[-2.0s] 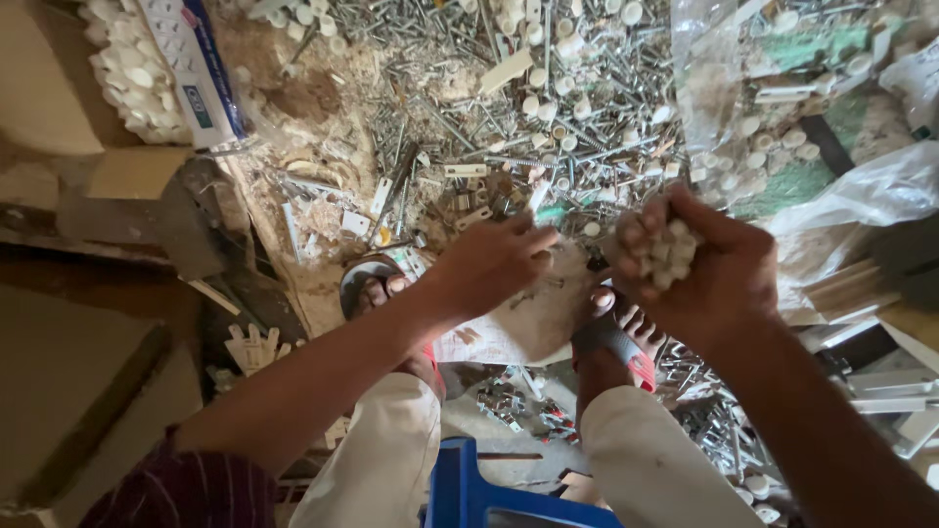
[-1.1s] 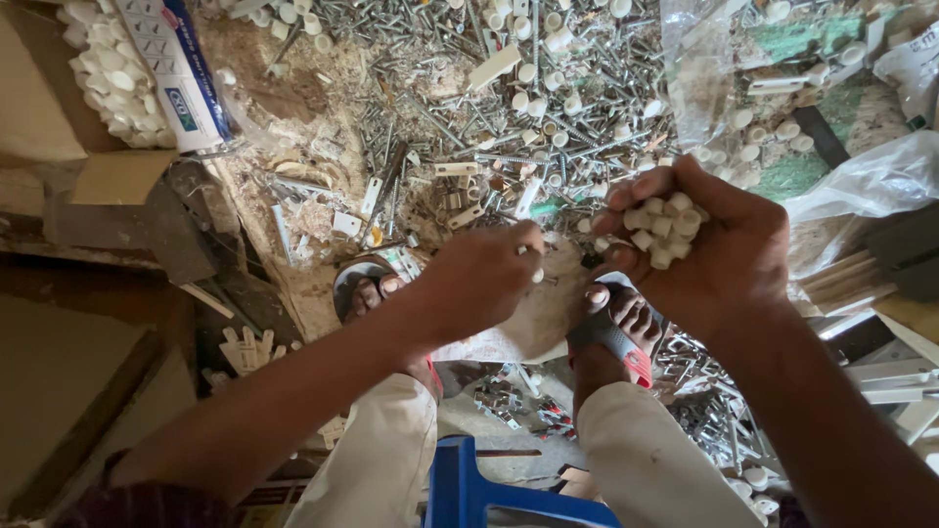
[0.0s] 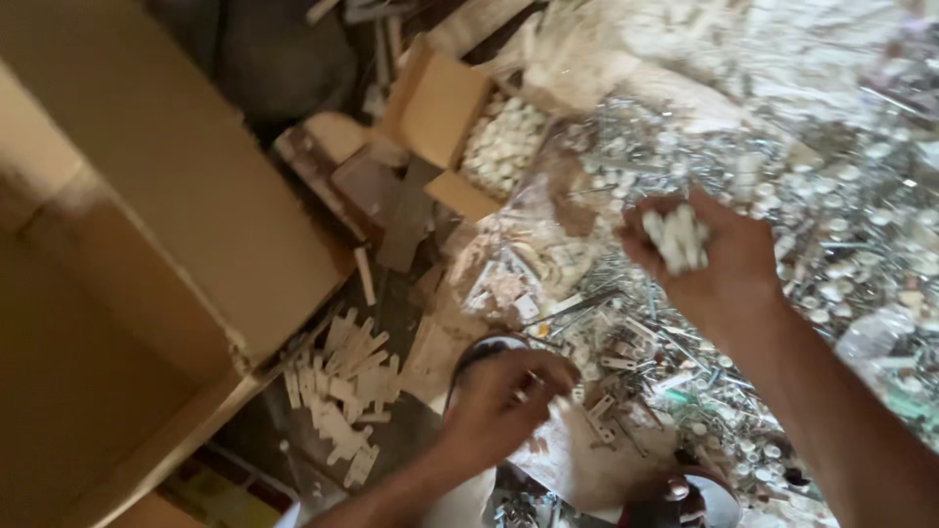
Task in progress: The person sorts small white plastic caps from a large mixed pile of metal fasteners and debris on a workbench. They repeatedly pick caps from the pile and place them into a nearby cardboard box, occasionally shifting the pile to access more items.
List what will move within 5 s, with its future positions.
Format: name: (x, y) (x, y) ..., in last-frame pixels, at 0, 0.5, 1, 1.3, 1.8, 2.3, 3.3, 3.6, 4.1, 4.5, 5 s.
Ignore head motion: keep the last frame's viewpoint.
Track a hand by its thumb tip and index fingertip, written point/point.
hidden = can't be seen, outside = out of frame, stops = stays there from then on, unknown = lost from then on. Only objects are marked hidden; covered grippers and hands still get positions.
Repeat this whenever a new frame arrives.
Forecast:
left hand: (557, 382)/(570, 381) (595, 398)/(589, 408) (603, 380)/(611, 380) (655, 386)/(659, 364) (692, 461)/(717, 444) (731, 489)/(733, 459) (731, 400)/(733, 389) (686, 358)/(690, 351) (694, 351)/(692, 334) (716, 416)/(740, 387) (661, 382)/(676, 353)
right hand: (694, 197)/(659, 200) (530, 102)/(539, 105) outside/(932, 352) outside/(790, 524) (796, 473)/(794, 469) (722, 477)/(760, 450) (879, 518)/(856, 511) (745, 466)/(782, 467) (789, 466)/(786, 464) outside (740, 503)/(764, 515)

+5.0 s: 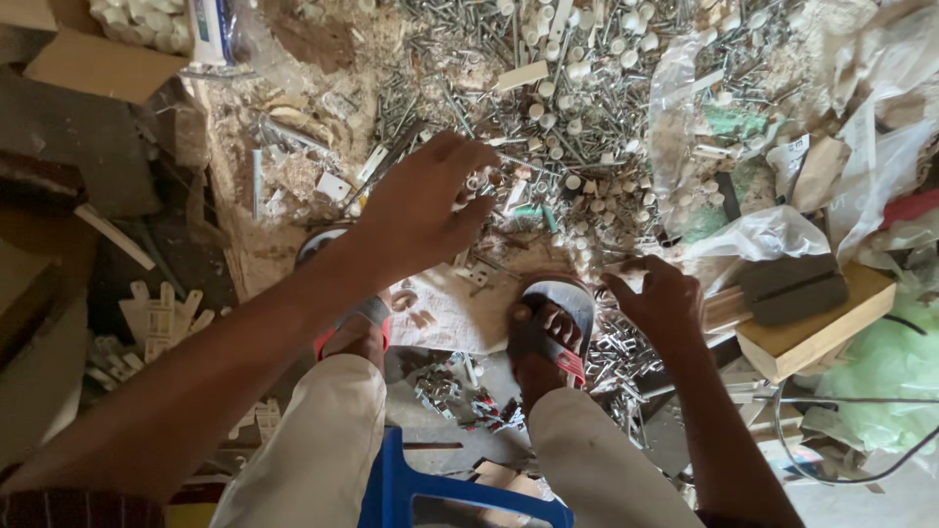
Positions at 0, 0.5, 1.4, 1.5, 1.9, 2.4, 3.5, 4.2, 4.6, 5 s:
clear plastic wrapper: (673, 120) (673, 120) (673, 120) (673, 120) (673, 120) (673, 120) (783, 246) (871, 157) stops
left hand: (482, 207)/(487, 168) (493, 215)/(498, 171) (491, 212)/(488, 176) (485, 210)/(487, 169) (459, 201)/(458, 168) (433, 187)/(437, 145) (443, 194)/(444, 155) (469, 166)/(507, 139) (411, 193)/(403, 158) (334, 207)/(310, 158)
right hand: (608, 274)/(630, 272) (599, 305)/(637, 310) (645, 156)/(624, 176) (655, 179)/(654, 207) (573, 268)/(590, 290) (613, 142)/(579, 164) (840, 248)/(897, 235) (669, 200)/(732, 177) (664, 191)/(715, 173) (666, 170)/(707, 157)

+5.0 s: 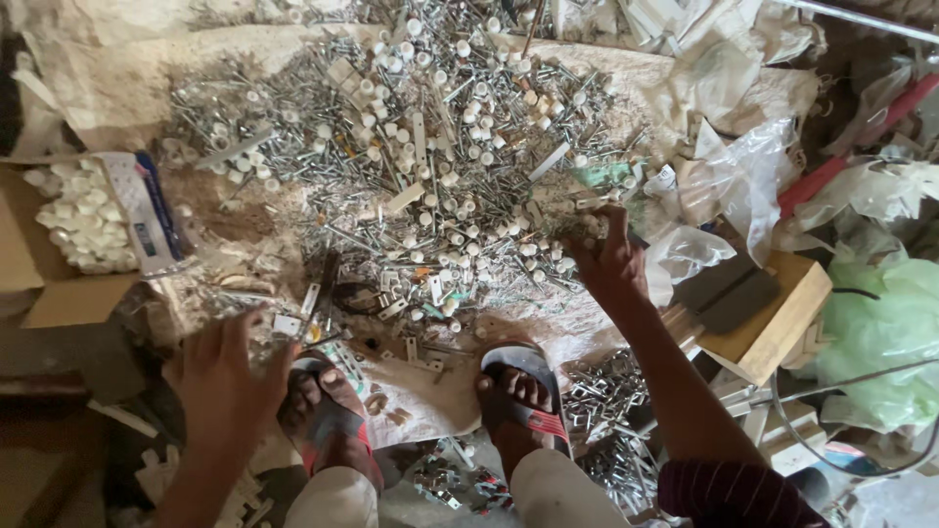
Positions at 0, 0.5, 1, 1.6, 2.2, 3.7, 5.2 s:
left hand: (290, 346)/(260, 313) (272, 436)/(248, 415) (289, 411)/(274, 391) (422, 293)/(417, 263) (435, 262)/(411, 226) (533, 368)/(531, 316) (459, 253)/(455, 242)
right hand: (567, 228)/(597, 208) (627, 252)/(621, 281) (596, 233)/(603, 219) (615, 236)/(619, 248) (540, 233)/(550, 232) (498, 319)/(493, 321) (591, 236)/(570, 243)

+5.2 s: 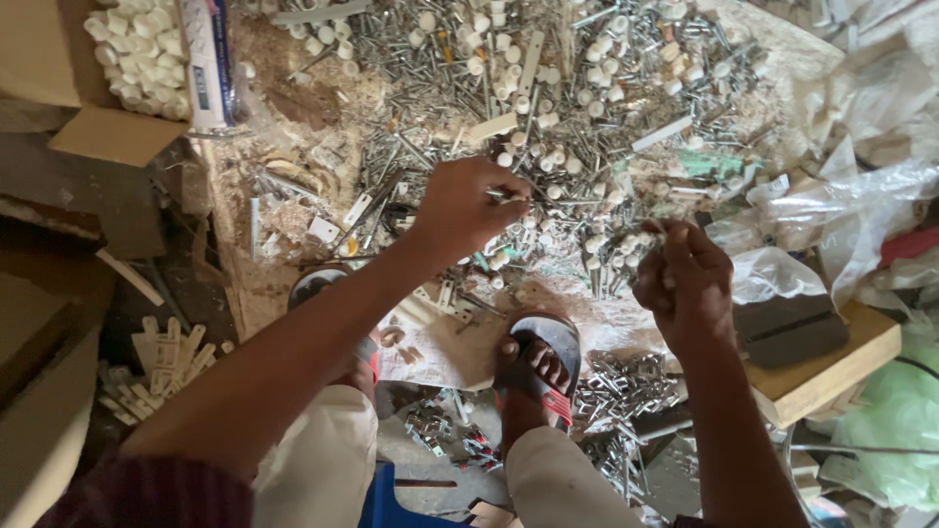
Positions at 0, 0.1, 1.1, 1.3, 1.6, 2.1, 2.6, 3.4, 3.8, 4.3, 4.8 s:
handful of white plastic caps: (668, 277) (668, 283) hidden hidden hidden hidden hidden hidden (621, 198) (722, 303) (660, 303)
left hand: (525, 206)/(523, 193) (521, 214)/(520, 196) (549, 381)/(573, 352) (544, 391)/(566, 352) (526, 396)/(543, 354) (562, 400)/(571, 352) (512, 186)/(507, 175) (546, 145)/(550, 139) (534, 159)/(532, 158) (508, 186)/(521, 160) (490, 198)/(492, 181)
right hand: (675, 229)/(648, 230) (669, 237)/(645, 228) (554, 316)/(526, 311) (543, 274)/(542, 322) (530, 284)/(528, 324) (546, 266)/(554, 320) (595, 150)/(587, 186) (549, 166)/(565, 138) (618, 192)/(612, 195) (751, 282)/(732, 313) (679, 281)/(662, 306)

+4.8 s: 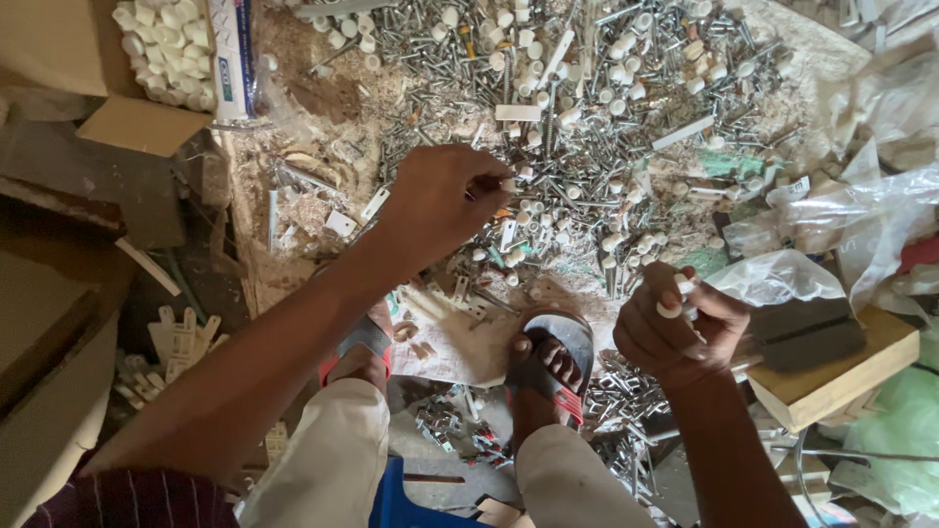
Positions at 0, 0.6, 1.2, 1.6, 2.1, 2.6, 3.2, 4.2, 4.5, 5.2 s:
handful of white plastic caps: (679, 304) (620, 310) (617, 330) (615, 344) (602, 340) (608, 328) hidden (696, 244) (736, 297) (642, 311)
left hand: (509, 195)/(511, 178) (609, 335)/(606, 313) (590, 372)/(612, 348) (585, 366)/(592, 314) (553, 345)/(554, 320) (580, 346)/(565, 302) (511, 178)/(526, 157) (527, 213)/(548, 189) (538, 210)/(549, 203) (592, 342)/(606, 305)
right hand: (700, 281)/(682, 307) (620, 276)/(611, 289) (606, 299)/(588, 314) (604, 293)/(580, 312) (603, 306)/(578, 336) (612, 295)/(578, 290) (608, 180)/(614, 228) (705, 219)/(681, 210) (761, 272)/(745, 306) (648, 274)/(629, 280)

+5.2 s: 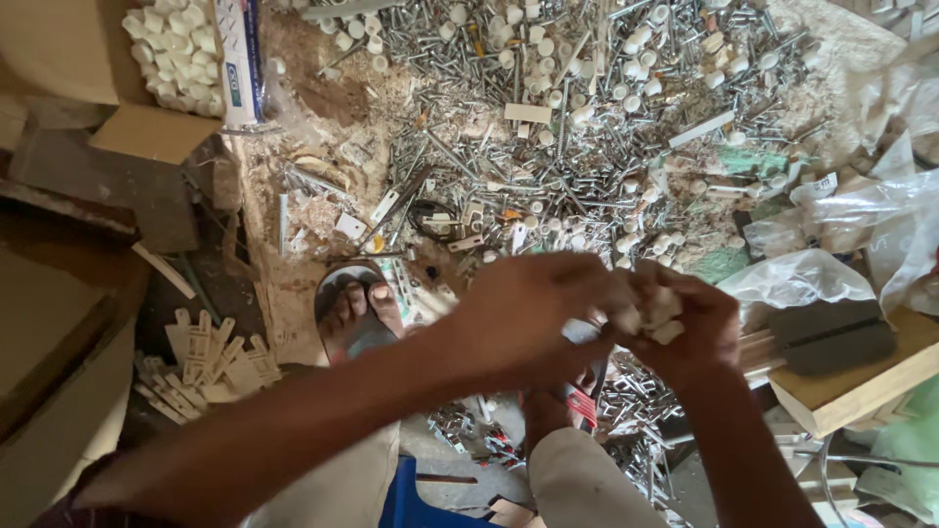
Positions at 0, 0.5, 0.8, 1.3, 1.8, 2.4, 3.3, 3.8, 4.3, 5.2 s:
handful of white plastic caps: (659, 314) (646, 323) (660, 312) hidden hidden hidden (645, 287) (733, 322) (732, 323) (707, 320)
left hand: (607, 348)/(621, 311) (624, 331)/(615, 268) (522, 236)/(534, 191) (533, 224)/(546, 198) (534, 224)/(546, 199) (534, 223)/(550, 196) (543, 241)/(531, 224) (550, 230)/(556, 208) (547, 218)/(553, 204) (553, 232)/(550, 215)
right hand: (665, 275)/(646, 281) (649, 277)/(635, 301) (656, 258)/(660, 300) (587, 251)/(595, 239) (578, 251)/(594, 225) (567, 248)/(576, 233) (635, 252)/(633, 270) (748, 270)/(723, 300) (742, 257)/(730, 307) (714, 264)/(704, 311)

